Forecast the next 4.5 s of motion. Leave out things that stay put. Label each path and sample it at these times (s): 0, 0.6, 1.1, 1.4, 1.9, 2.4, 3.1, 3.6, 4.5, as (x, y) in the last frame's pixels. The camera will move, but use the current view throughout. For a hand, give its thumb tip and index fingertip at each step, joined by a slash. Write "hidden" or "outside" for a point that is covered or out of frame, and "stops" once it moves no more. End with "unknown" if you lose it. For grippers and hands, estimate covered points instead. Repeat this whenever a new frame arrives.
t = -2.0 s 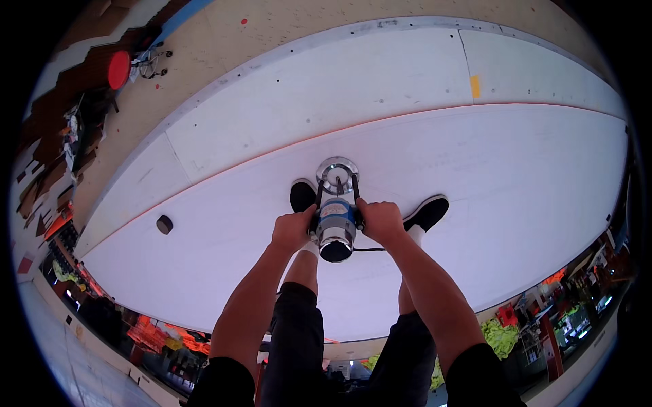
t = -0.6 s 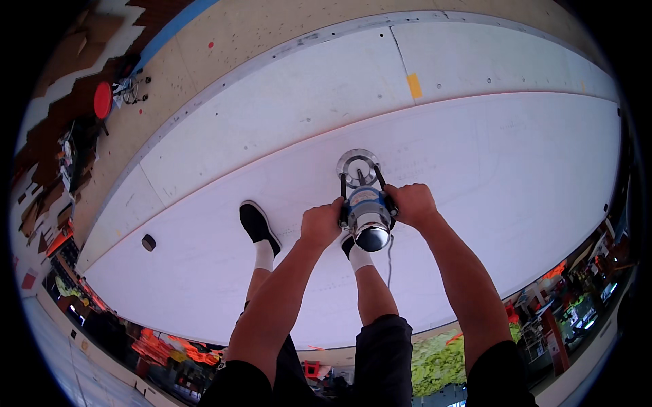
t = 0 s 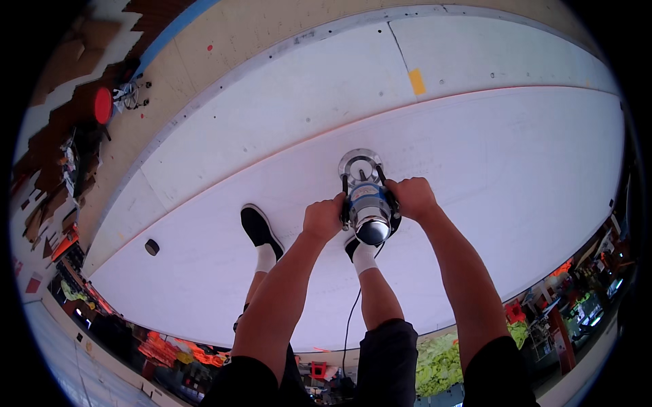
silver electric fabric drill with blue band: (367, 198) (361, 257) (351, 278) (346, 280) (340, 300) (370, 265) (367, 266) (365, 266) (390, 269)
left hand: (337, 213)/(342, 195) (325, 271)/(339, 249) (314, 283)/(331, 268) (307, 277)/(323, 263) (312, 289)/(321, 282) (344, 253)/(360, 247) (338, 255)/(357, 246) (342, 254)/(358, 247) (361, 257)/(379, 249)
right hand: (399, 204)/(393, 191) (385, 273)/(388, 257) (372, 301)/(375, 284) (360, 309)/(367, 288) (344, 329)/(356, 307) (373, 291)/(384, 274) (371, 290)/(382, 275) (372, 290)/(380, 274) (395, 293)/(405, 279)

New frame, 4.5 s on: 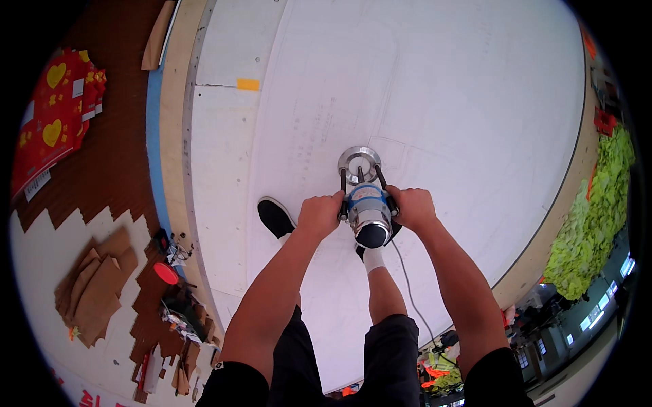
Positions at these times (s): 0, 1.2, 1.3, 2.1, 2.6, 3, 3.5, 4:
silver electric fabric drill with blue band: (367, 198) (369, 192) (369, 195) (258, 194) (259, 194) (259, 193) (264, 189) (258, 194)
left hand: (330, 213)/(341, 194) (337, 210)/(344, 190) (336, 213)/(343, 194) (237, 218)/(241, 194) (241, 219)/(242, 196) (242, 219)/(242, 196) (245, 212)/(246, 191) (240, 220)/(242, 196)
right hand: (395, 212)/(392, 194) (400, 203)/(391, 183) (398, 207)/(391, 188) (287, 196)/(283, 188) (285, 194)/(282, 185) (286, 193)/(281, 183) (291, 189)/(287, 178) (287, 194)/(282, 184)

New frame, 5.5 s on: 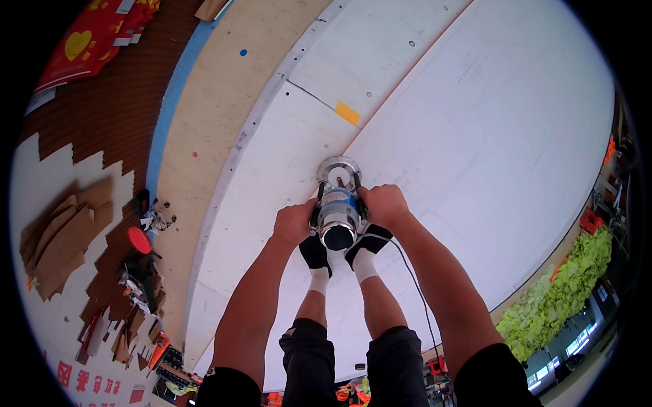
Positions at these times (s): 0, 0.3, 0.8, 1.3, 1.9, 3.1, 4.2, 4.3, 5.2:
silver electric fabric drill with blue band: (338, 202) (339, 215) (388, 242) (381, 217) (375, 207) (378, 206) (376, 202) (377, 205) (413, 234)
left hand: (311, 223)/(316, 201) (308, 239)/(316, 213) (349, 253)/(364, 232) (340, 226)/(359, 204) (336, 216)/(353, 194) (337, 215)/(355, 194) (338, 209)/(354, 190) (338, 213)/(355, 193) (379, 235)/(396, 220)
right hand: (371, 210)/(368, 199) (373, 223)/(372, 213) (411, 260)/(414, 247) (403, 241)/(407, 228) (399, 231)/(404, 217) (404, 228)/(406, 213) (402, 222)/(403, 208) (404, 226)/(405, 212) (431, 255)/(434, 239)

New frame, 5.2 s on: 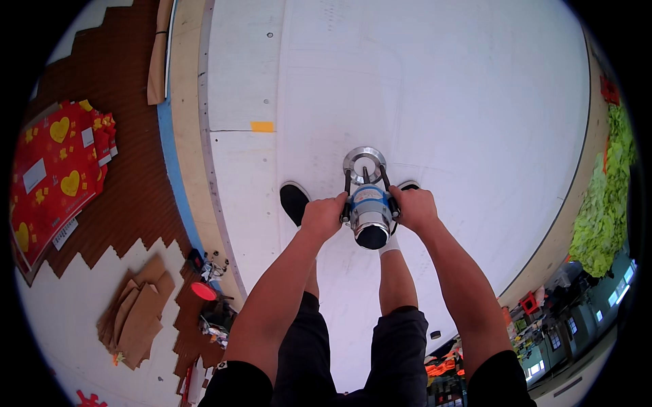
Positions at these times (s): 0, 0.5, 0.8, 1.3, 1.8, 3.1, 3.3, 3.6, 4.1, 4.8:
silver electric fabric drill with blue band: (368, 199) (371, 199) (372, 200) (370, 199) (372, 196) (380, 258) (383, 260) (389, 270) (402, 279) (416, 284)
left hand: (333, 215)/(344, 194) (338, 215)/(347, 196) (339, 215)/(348, 196) (342, 217)/(348, 195) (342, 210)/(349, 189) (343, 278)/(351, 254) (348, 280)/(355, 256) (355, 289)/(363, 265) (370, 295)/(372, 281) (378, 298)/(385, 281)
right hand: (400, 212)/(395, 194) (402, 212)/(398, 196) (403, 212)/(399, 195) (402, 208)/(399, 194) (403, 204)/(399, 190) (406, 275)/(405, 255) (409, 278)/(408, 258) (413, 285)/(414, 267) (425, 295)/(425, 277) (433, 300)/(434, 277)

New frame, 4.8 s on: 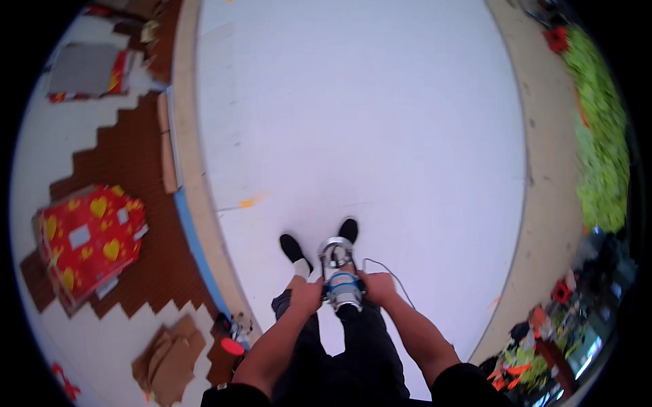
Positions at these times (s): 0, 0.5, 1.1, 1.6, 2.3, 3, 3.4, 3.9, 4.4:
silver electric fabric drill with blue band: (343, 281) (337, 279) (331, 273) (327, 263) (330, 229) (329, 230) (329, 231) (328, 231) (352, 274)
left hand: (317, 292)/(319, 281) (314, 294)/(314, 280) (308, 287)/(308, 274) (305, 274)/(306, 266) (311, 245)/(314, 230) (312, 250)/(313, 233) (311, 249)/(314, 232) (311, 250)/(313, 232) (331, 289)/(335, 271)
right hand: (364, 292)/(359, 275) (360, 289)/(360, 274) (354, 287)/(350, 271) (350, 275)/(346, 257) (350, 233)/(347, 224) (351, 232)/(344, 222) (350, 233)/(346, 224) (349, 232)/(345, 223) (375, 283)/(371, 269)

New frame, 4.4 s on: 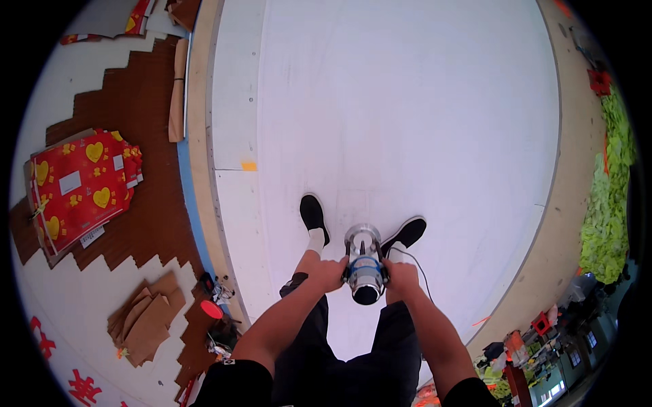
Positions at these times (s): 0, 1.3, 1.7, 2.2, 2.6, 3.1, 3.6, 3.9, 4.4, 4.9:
silver electric fabric drill with blue band: (365, 266) (417, 315) (383, 331) (371, 335) (366, 332) (366, 329) (362, 327) (359, 324) (354, 323) (353, 321)
left hand: (338, 278)/(346, 258) (388, 333)/(394, 316) (358, 343)/(356, 332) (342, 348)/(345, 340) (338, 342)/(342, 333) (341, 338)/(341, 331) (337, 337)/(341, 328) (334, 335)/(343, 323) (330, 335)/(341, 323) (329, 331)/(336, 321)
right hand: (388, 280)/(386, 264) (445, 329)/(442, 309) (414, 344)/(410, 326) (404, 346)/(401, 329) (400, 345)/(396, 328) (396, 342)/(394, 328) (393, 340)/(390, 326) (389, 338)/(386, 324) (385, 336)/(382, 322) (382, 333)/(380, 319)

